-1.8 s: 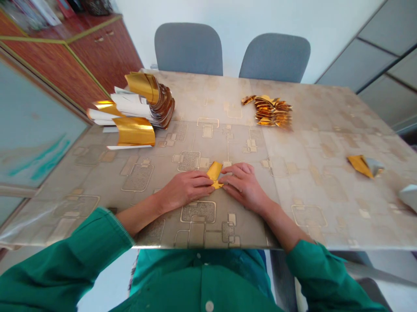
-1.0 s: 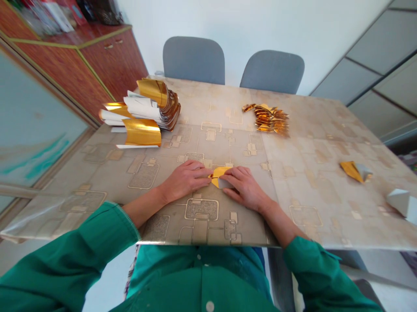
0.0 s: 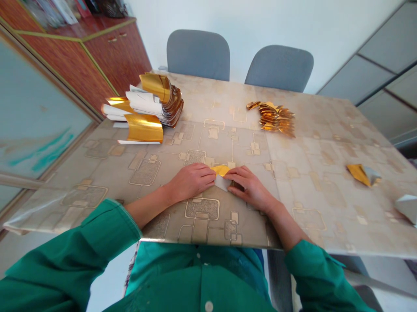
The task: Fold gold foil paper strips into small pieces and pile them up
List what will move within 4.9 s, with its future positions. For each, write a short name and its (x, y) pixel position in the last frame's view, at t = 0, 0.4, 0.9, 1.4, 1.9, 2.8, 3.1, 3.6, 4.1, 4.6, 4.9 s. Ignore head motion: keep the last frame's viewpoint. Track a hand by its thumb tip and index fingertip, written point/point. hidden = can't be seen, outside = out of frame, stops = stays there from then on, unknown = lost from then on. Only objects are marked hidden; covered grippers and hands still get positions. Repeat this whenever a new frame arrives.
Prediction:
left hand: (216, 182)/(216, 180) (214, 183)/(217, 180) (218, 189)/(218, 179) (216, 184)/(217, 182) (217, 185)/(214, 184) (217, 183)/(214, 184) (215, 182)/(212, 184) (215, 184)/(213, 183) (215, 187)/(220, 187) (211, 203)/(220, 187) (210, 210)/(221, 188)
right hand: (228, 188)/(221, 181) (230, 181)/(228, 182) (231, 175)/(231, 180) (226, 186)/(227, 185) (225, 184)/(228, 186) (226, 189)/(228, 189) (225, 187)/(227, 188) (225, 186)/(226, 186) (227, 193)/(223, 190) (230, 199)/(223, 191) (230, 199)/(221, 190)

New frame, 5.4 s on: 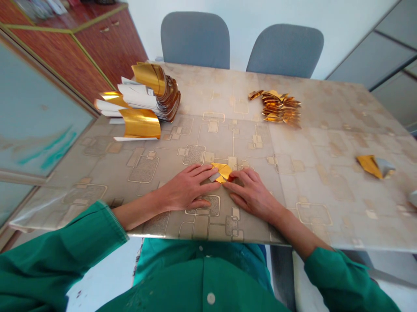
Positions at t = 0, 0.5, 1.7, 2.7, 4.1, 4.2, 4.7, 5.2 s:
left hand: (210, 205)/(221, 185) (205, 200)/(218, 184) (217, 186)/(221, 183) (221, 181)/(222, 179) (220, 178)/(222, 179) (220, 178)/(222, 180) (211, 183)/(218, 181) (212, 183)/(218, 181)
right hand: (232, 194)/(222, 185) (232, 191)/(225, 187) (230, 190)/(223, 179) (234, 181)/(225, 180) (231, 181)/(224, 178) (228, 182)/(224, 181) (227, 181)/(223, 182) (224, 176)/(226, 176)

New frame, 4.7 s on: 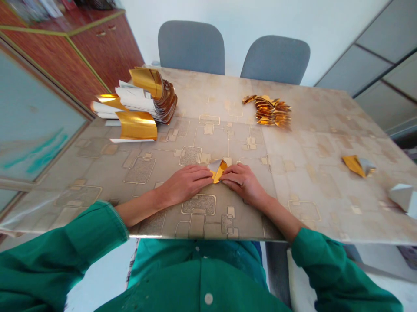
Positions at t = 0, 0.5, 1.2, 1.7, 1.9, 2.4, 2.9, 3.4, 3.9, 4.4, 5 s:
left hand: (207, 183)/(214, 182) (208, 183)/(214, 182) (208, 185)/(218, 182) (208, 185)/(219, 181) (208, 185)/(219, 182) (207, 184)/(219, 180) (206, 188)/(222, 182) (206, 189)/(224, 180) (210, 185)/(218, 183) (213, 185)/(217, 183) (214, 181)/(214, 179)
right hand: (222, 181)/(219, 182) (219, 177)/(222, 177) (220, 176)/(223, 175) (220, 173)/(223, 176) (226, 177)/(225, 179) (230, 185)/(225, 177) (230, 184)/(224, 179) (230, 185)/(223, 179) (234, 180)/(226, 175) (221, 176)/(227, 177) (227, 179)/(225, 176)

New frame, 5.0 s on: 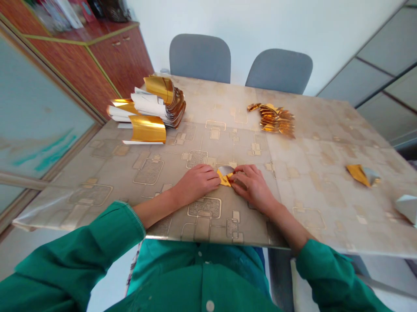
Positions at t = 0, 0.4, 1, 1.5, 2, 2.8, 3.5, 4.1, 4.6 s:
left hand: (220, 185)/(219, 183) (217, 179)/(217, 178) (217, 179)/(217, 179) (218, 178)/(217, 178) (217, 179)/(217, 178) (215, 173)/(213, 172) (214, 173)/(217, 173) (219, 176)/(225, 175) (214, 180)/(225, 177)
right hand: (232, 182)/(230, 180) (234, 182)/(228, 179) (231, 178)/(227, 180) (232, 176)/(228, 171) (229, 178)/(225, 178) (231, 171)/(226, 169) (231, 172)/(228, 173) stops

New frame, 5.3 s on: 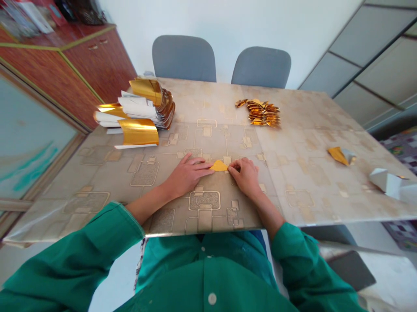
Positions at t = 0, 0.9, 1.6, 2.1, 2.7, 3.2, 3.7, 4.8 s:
left hand: (199, 175)/(214, 172) (214, 168)/(211, 167) (213, 166)/(209, 166) (216, 166)/(217, 166) (213, 167)/(216, 164) (212, 169)/(215, 163) (205, 169)/(213, 167) (211, 167)/(212, 167)
right hand: (231, 167)/(230, 169) (226, 166)/(230, 170) (227, 166)/(230, 169) (228, 167)/(221, 165) (228, 166)/(221, 163) (227, 167)/(223, 164) (218, 162)/(221, 166) (223, 167)/(221, 162)

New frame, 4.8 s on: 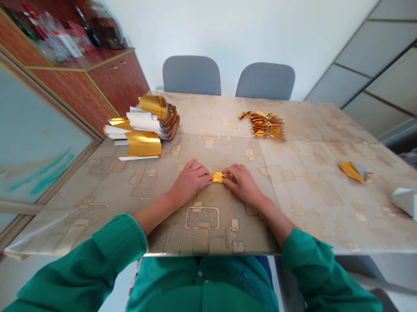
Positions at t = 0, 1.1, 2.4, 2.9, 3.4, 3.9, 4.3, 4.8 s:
gold foil paper piece: (218, 178) (221, 170) (222, 174) (221, 171) (218, 168) (219, 167) (217, 166) (217, 171)
left hand: (211, 181)/(213, 180) (218, 171)/(212, 168) (218, 172)/(219, 173) (216, 172)/(212, 170) (219, 169)/(219, 171) (221, 171)/(218, 171) (220, 172)/(216, 167) (218, 176)/(217, 168)
right hand: (224, 180)/(222, 176) (224, 174)/(229, 174) (234, 171)/(229, 170) (229, 171)/(228, 173) (225, 175)/(222, 175) (220, 175)/(223, 172) (219, 175)/(220, 169) (223, 176)/(217, 170)

